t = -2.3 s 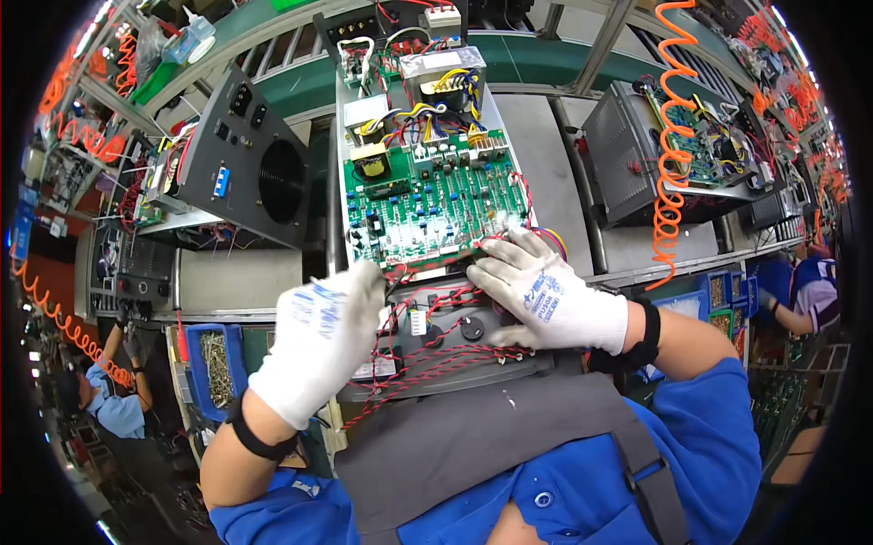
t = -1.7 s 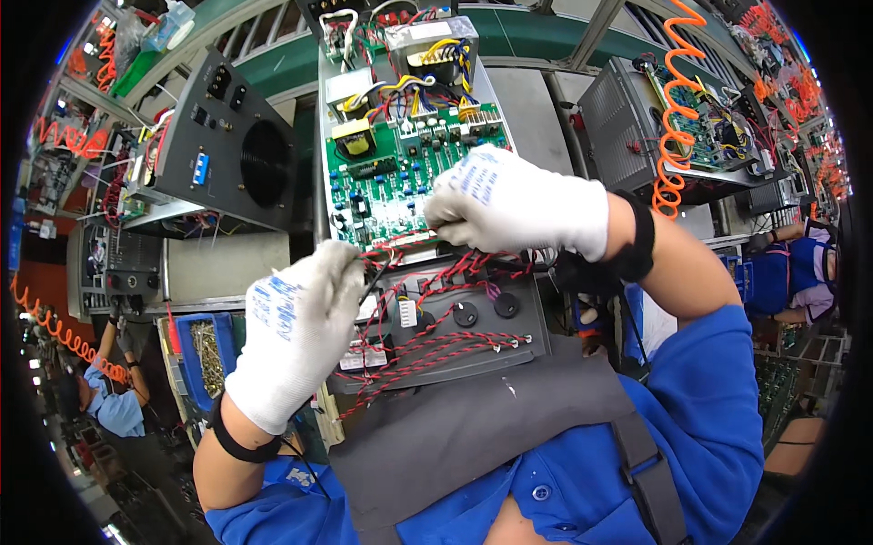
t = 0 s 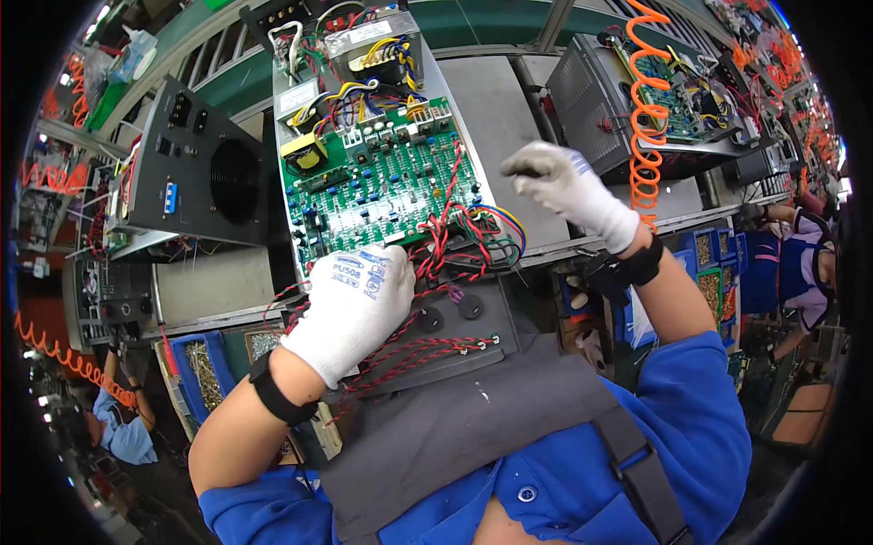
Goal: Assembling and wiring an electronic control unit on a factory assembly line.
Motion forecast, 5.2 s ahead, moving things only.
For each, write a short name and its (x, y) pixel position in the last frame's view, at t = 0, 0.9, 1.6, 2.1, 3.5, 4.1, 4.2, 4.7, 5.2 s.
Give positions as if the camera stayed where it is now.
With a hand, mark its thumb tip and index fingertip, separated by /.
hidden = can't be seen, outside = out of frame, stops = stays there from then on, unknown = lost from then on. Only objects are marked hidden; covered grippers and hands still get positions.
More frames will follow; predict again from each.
long red-and-black twisted wire: (289, 300) (311, 284) (310, 280) hidden (390, 268) (381, 267) (386, 265) (389, 267) (491, 195)
left hand: (406, 266)/(391, 275) (417, 256)/(403, 265) (394, 262)/(397, 256) (387, 256)/(372, 265) (379, 282)/(373, 285) (364, 265)/(358, 278) (368, 259)/(365, 270) (368, 281)/(377, 262) (396, 263)/(401, 258)
right hand: (519, 187)/(505, 169) (489, 214)/(467, 172) (474, 223)/(451, 200) (457, 229)/(429, 207) (480, 215)/(462, 203) (482, 214)/(461, 194) (479, 216)/(460, 192) (481, 212)/(450, 187) (480, 216)/(455, 185)

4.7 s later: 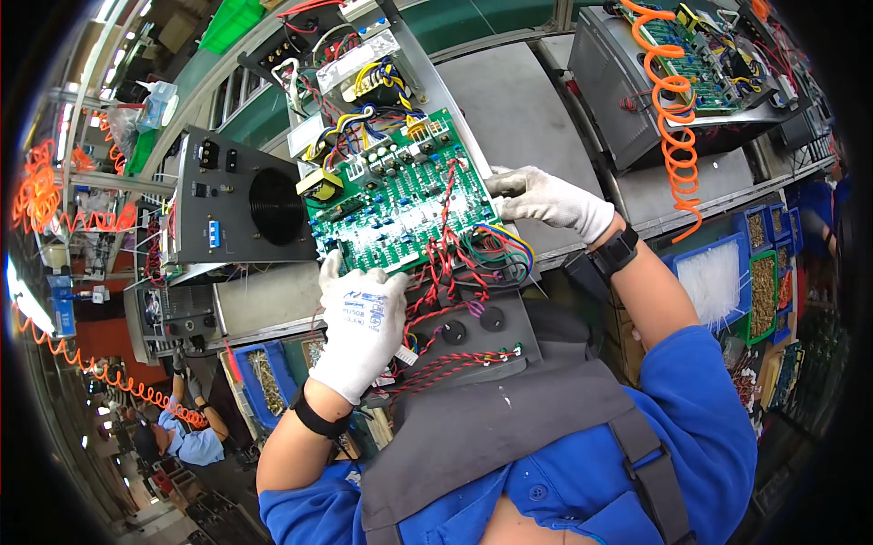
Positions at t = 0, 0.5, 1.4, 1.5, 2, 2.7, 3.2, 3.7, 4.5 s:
long red-and-black twisted wire: (413, 283) (510, 201) (512, 192) (521, 172) (548, 119) (523, 107) (514, 102) (447, 106) (524, 125)
left hand: (395, 297)/(402, 279) (420, 279)/(425, 273) (389, 267)/(387, 249) (338, 256)/(337, 234) (329, 345)/(329, 326) (372, 400)/(382, 378) (309, 423)/(325, 394) (390, 12)/(413, 26) (436, 87)/(447, 69)
right hand: (499, 221)/(470, 196) (500, 224)/(475, 193) (525, 174)/(520, 173) (541, 136)/(539, 142) (571, 5)/(561, 6) outside outside outside (527, 137)/(535, 138)

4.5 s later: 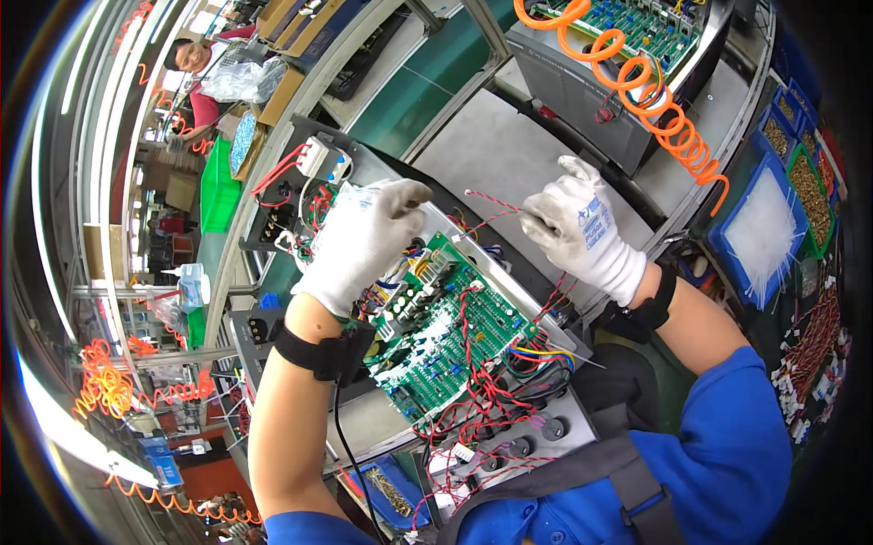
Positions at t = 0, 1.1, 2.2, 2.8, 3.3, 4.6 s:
long red-and-black twisted wire: (516, 208) (500, 233) (553, 288) (491, 243) (520, 268) (483, 223)
left hand: (417, 219)/(419, 191) (475, 244)/(466, 235) (355, 284)/(360, 276) (378, 289)/(378, 287) stops
right hand: (524, 219)/(532, 215) (519, 240)/(520, 233) (489, 248)/(472, 238) (505, 244)/(496, 239) (469, 246)/(478, 240) (500, 220)/(506, 217)

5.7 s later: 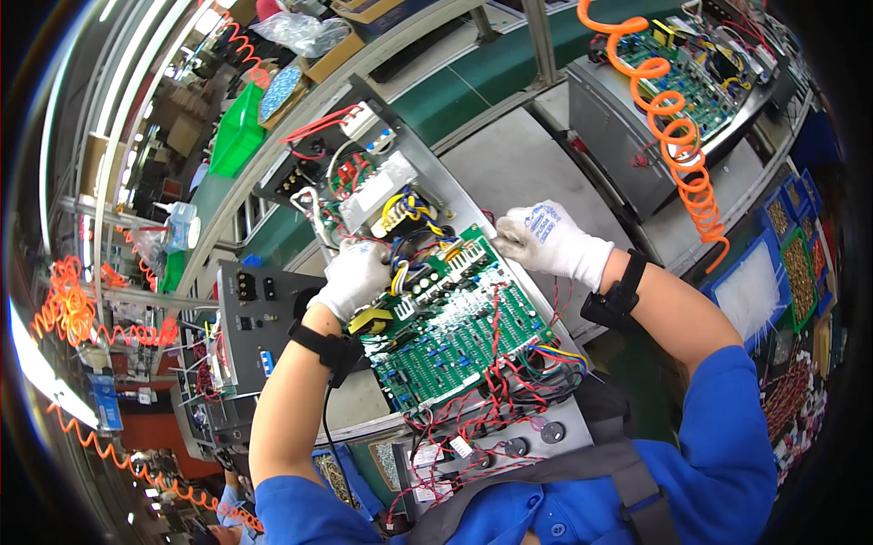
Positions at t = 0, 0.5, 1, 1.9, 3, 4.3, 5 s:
long red-and-black twisted wire: (488, 221) (558, 284) (556, 290) (554, 293) (559, 300) (332, 242) (322, 247)
left hand: (385, 271)/(387, 268) (394, 261)/(394, 268) (402, 263)/(395, 266) (397, 267)/(408, 265) (399, 267)/(404, 267) (275, 243)/(275, 227) (257, 249)/(259, 237)
right hand: (496, 245)/(507, 240) (502, 249)/(515, 241) (500, 254)/(498, 240) (500, 250)/(496, 237) (511, 256)/(497, 245) (624, 347)/(609, 310) (609, 413)/(581, 405)

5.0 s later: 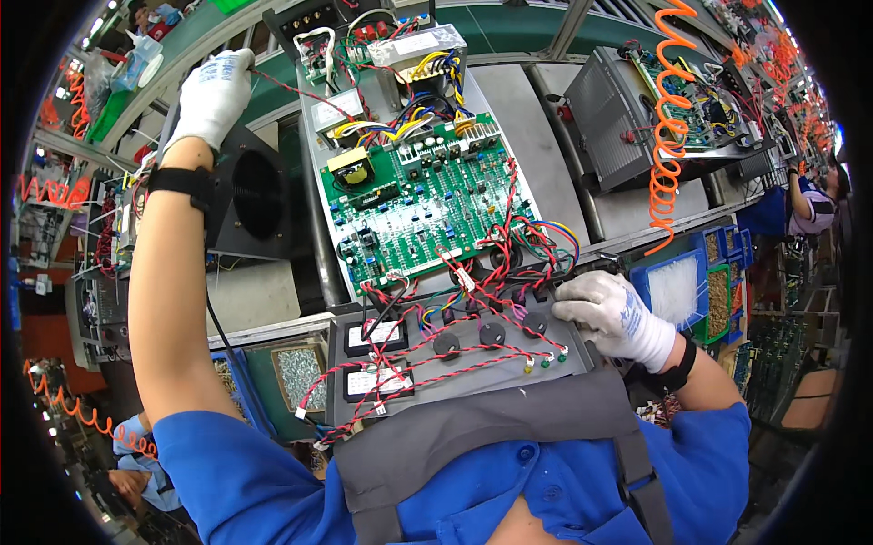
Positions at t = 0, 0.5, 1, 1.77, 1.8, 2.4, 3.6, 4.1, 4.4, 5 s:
long red-and-black twisted wire: (307, 94) (302, 114) (325, 113) (339, 128) (339, 127) (339, 131) (340, 136) (339, 138) (338, 137) (334, 150)
white connector with multicolored wires: (465, 279) (483, 283) (477, 285) (466, 288) (466, 288) (464, 296) (447, 250) (461, 252) stops
left hand: (237, 72)/(245, 62) (231, 121)/(234, 113) (262, 133)/(265, 125) (297, 143)/(300, 131) (294, 143)/(296, 132) (303, 152)/(304, 143) (309, 158)/(311, 154) (311, 160)/(317, 155) (310, 160)/(315, 153) (326, 165)/(333, 163)
right hand: (576, 327)/(556, 310) (509, 271)/(494, 266) (505, 302)/(459, 292) (552, 258)/(524, 261) (563, 257)/(538, 260) (476, 292)/(460, 280) (468, 255)/(438, 232) (470, 254)/(474, 244) (463, 249)/(468, 243) (470, 257)/(462, 239)

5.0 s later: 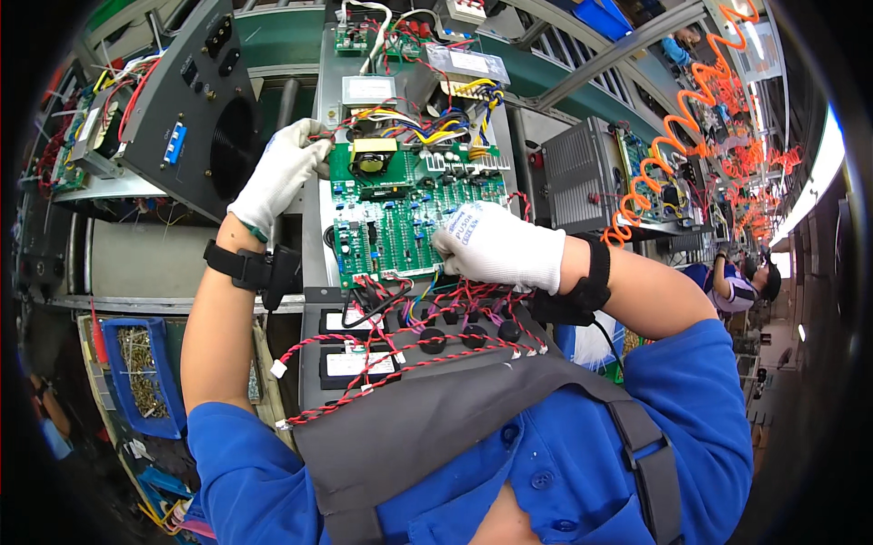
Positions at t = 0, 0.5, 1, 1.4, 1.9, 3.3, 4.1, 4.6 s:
long red-and-black twisted wire: (341, 128) (338, 124) (366, 108) (373, 79) (402, 34) (384, 55) (419, 62) (394, 53)
left hand: (330, 141)/(333, 142) (322, 148)/(323, 144) (328, 110)/(329, 105) (356, 25)/(358, 21) (394, 41)/(396, 39) (383, 70)/(405, 57) stops
right hand: (452, 271)/(448, 253) (582, 346)/(541, 322) (555, 346)/(519, 317) (548, 221)/(527, 200) (414, 53)/(413, 62) (428, 59)/(431, 59) (433, 62)/(446, 64) (397, 54)/(409, 58)

